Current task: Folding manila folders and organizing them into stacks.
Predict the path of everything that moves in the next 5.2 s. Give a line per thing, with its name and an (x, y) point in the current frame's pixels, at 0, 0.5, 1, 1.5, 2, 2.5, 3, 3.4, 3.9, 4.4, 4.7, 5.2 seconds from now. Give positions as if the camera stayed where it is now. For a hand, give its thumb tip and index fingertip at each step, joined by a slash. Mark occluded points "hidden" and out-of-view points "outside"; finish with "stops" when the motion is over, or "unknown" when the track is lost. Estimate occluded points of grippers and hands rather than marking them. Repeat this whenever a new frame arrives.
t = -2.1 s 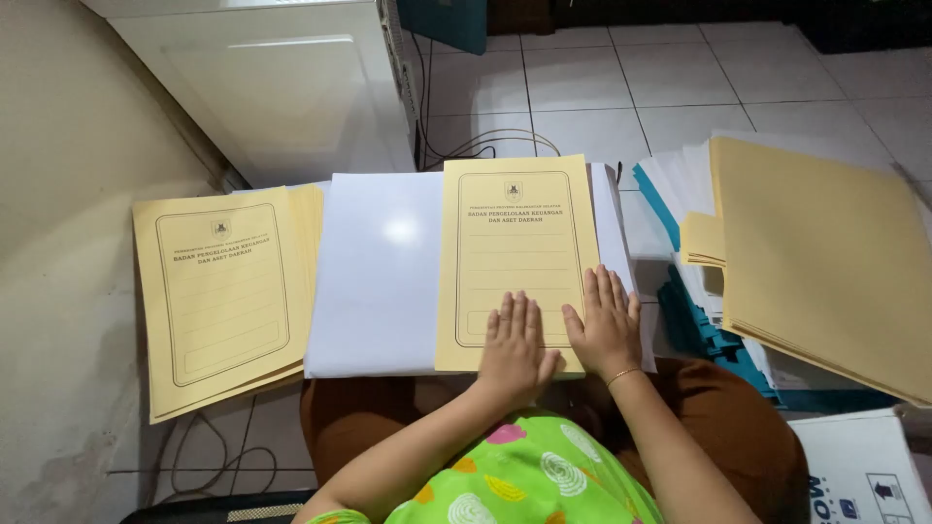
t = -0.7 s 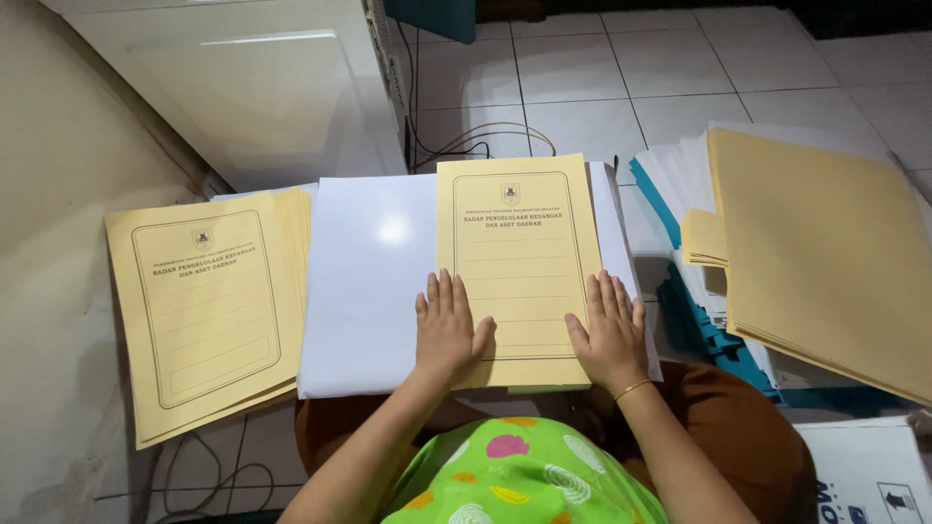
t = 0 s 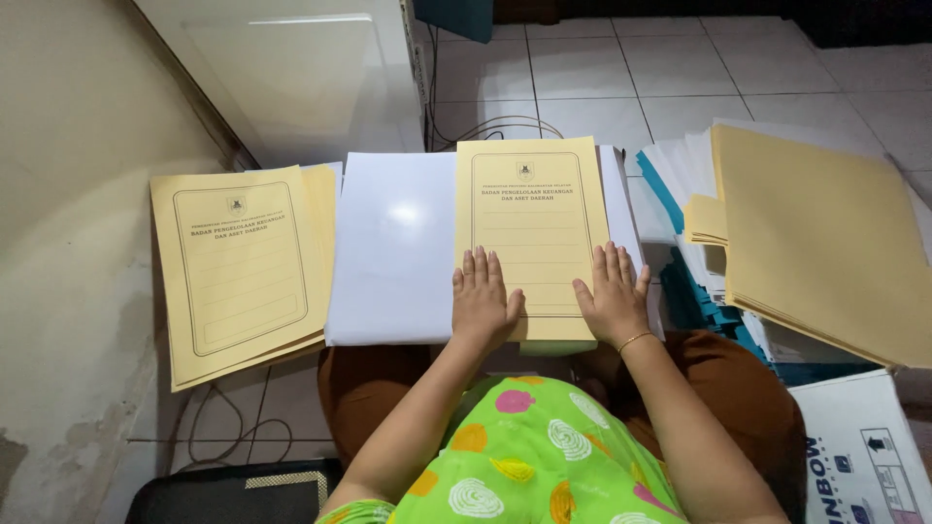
manila folder with printed cover: (532, 237) (532, 237) (529, 235) (507, 231) (242, 255) (236, 266) (243, 269) stops
manila folder with printed cover: (824, 237) (824, 237) (824, 237) (824, 237) (824, 237) (824, 237) (824, 237) (824, 237) (803, 235) (672, 163) (546, 201) (497, 247)
left hand: (522, 292)/(491, 257) (510, 290)/(490, 255) (480, 286)/(466, 261) (438, 328)/(421, 312) (190, 375)/(179, 365) (192, 386)/(175, 388) (445, 245)/(430, 221) (682, 255)/(678, 221) (689, 209)/(677, 208) (621, 221)/(616, 211) (576, 328)/(562, 316) (521, 293)/(527, 298)
right hand: (575, 280)/(598, 250) (515, 293)/(513, 261) (600, 287)/(618, 262) (595, 314)/(599, 298) (328, 291)/(327, 286) (274, 356)/(307, 319) (558, 249)/(560, 230) (704, 279)/(743, 263) (749, 289)/(753, 281) (694, 298)/(699, 268) (685, 312)/(668, 275) (641, 351)/(629, 304)

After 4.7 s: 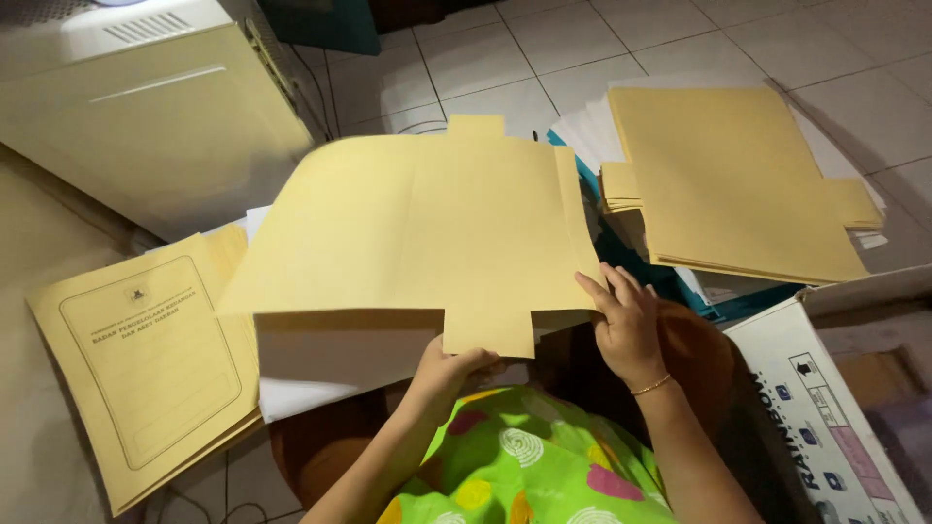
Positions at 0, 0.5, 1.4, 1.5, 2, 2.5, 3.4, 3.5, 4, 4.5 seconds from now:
manila folder with printed cover: (444, 226) (407, 284) (400, 284) (401, 284) (393, 284) stops
left hand: (494, 356)/(481, 343) (429, 336)/(441, 334) (403, 321)/(373, 291) (405, 320)/(373, 291) (404, 319)/(374, 290) (404, 318)/(374, 290) (394, 317)/(376, 287) stops
right hand: (600, 306)/(574, 275) (571, 353)/(550, 309) (470, 343)/(447, 316) (432, 347)/(417, 317) (463, 319)/(477, 285) (471, 311)/(484, 278) (407, 348)/(405, 310) (433, 333)/(437, 299) (484, 205)/(504, 182) (494, 225)/(514, 203)

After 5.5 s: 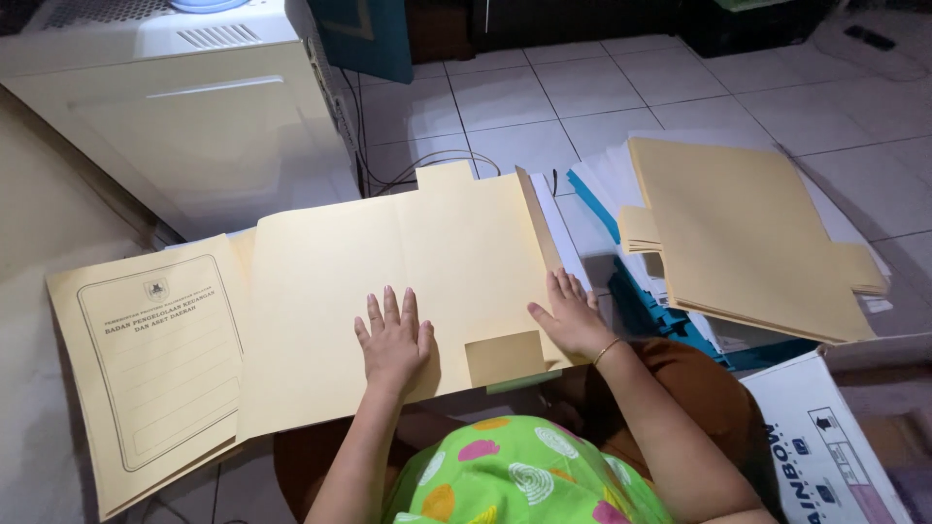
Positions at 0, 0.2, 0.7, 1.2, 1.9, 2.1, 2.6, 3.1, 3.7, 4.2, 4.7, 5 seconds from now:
right hand: (530, 302)/(551, 276) (521, 278)/(544, 256) (505, 192)/(527, 173) (549, 342)/(564, 307) (500, 190)/(522, 176) (505, 196)/(524, 174) (550, 334)/(566, 300) (512, 228)/(533, 207) (519, 253)/(534, 229) (484, 374)/(474, 335) (503, 321)/(513, 288) (450, 368)/(446, 328)

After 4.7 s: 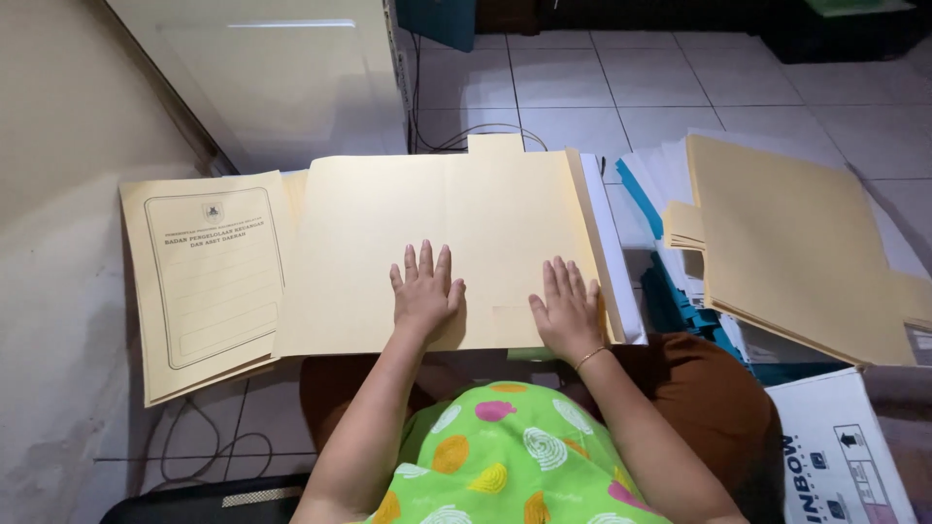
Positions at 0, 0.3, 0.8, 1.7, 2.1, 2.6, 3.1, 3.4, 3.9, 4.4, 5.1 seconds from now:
left hand: (460, 280)/(445, 251) (459, 285)/(444, 256) (468, 285)/(444, 257) (477, 251)/(443, 227) (477, 141)/(467, 162) (510, 163)/(478, 145) (488, 162)/(454, 149) (539, 176)/(532, 150) (541, 178)/(531, 151) (495, 223)/(464, 197) (485, 227)/(455, 203)
right hand: (533, 297)/(547, 267) (476, 332)/(476, 295) (578, 269)/(595, 248) (581, 275)/(599, 249) stops

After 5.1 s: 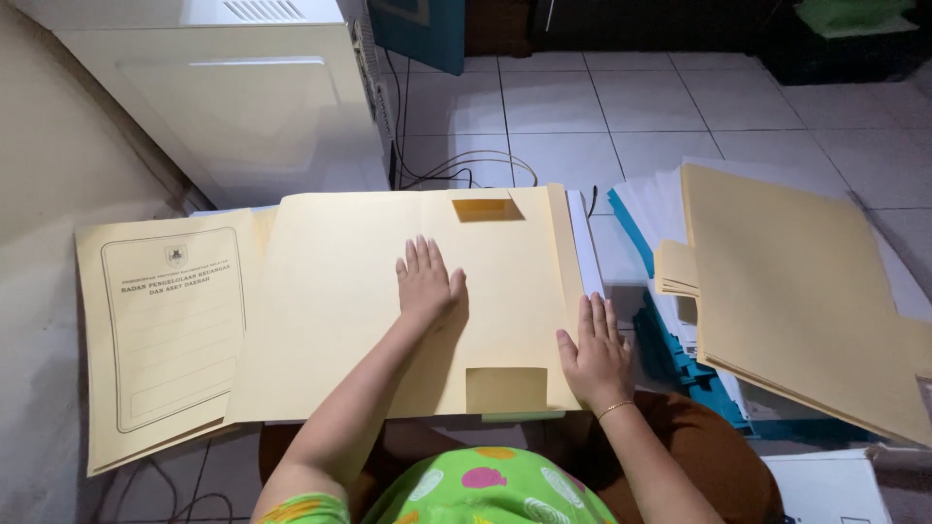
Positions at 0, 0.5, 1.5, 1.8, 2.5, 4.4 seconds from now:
manila folder with printed cover: (434, 298) (434, 298) (434, 298) (434, 304) (432, 300) (511, 306)
left hand: (462, 271)/(432, 243) (461, 262)/(434, 234) (435, 179)/(431, 174) (462, 201)/(454, 186) (468, 213)/(430, 198) (503, 356)/(476, 309)
right hand: (561, 334)/(583, 301) (561, 331)/(584, 298) (562, 340)/(588, 302) (562, 339)/(588, 302) (560, 334)/(583, 300) (637, 299)/(591, 284)

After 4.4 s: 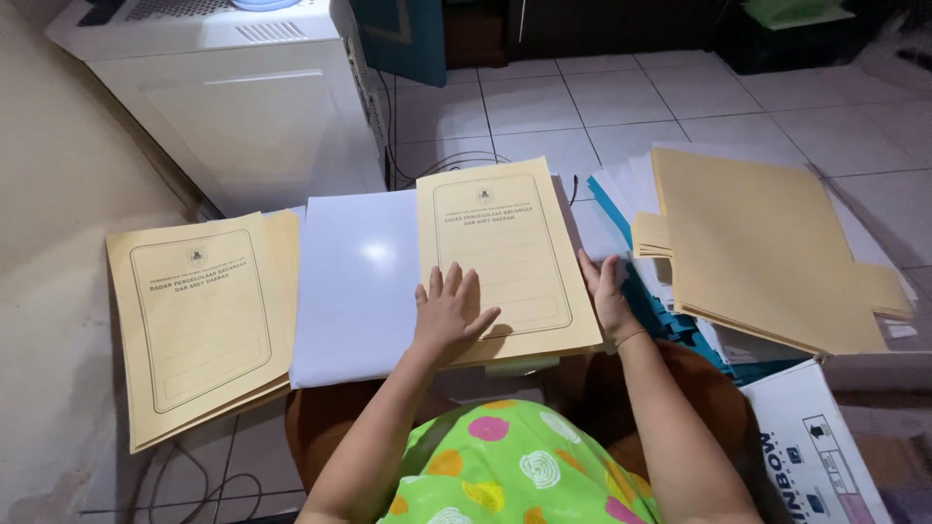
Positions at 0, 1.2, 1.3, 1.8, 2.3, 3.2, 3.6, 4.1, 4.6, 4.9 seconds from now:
left hand: (499, 306)/(472, 272) (491, 308)/(466, 273) (487, 304)/(464, 271) (473, 299)/(449, 268) (474, 300)/(451, 269) (477, 303)/(441, 272) (474, 301)/(448, 271) (485, 303)/(452, 271) (481, 298)/(452, 269) (474, 296)/(453, 268)
right hand: (614, 246)/(575, 245) (507, 205)/(527, 179) (515, 228)/(535, 200) (481, 336)/(481, 296) (536, 291)/(559, 260) (541, 305)/(568, 271) (496, 341)/(505, 301) (511, 218)/(535, 191) (518, 239)/(540, 216) (512, 311)/(535, 280)

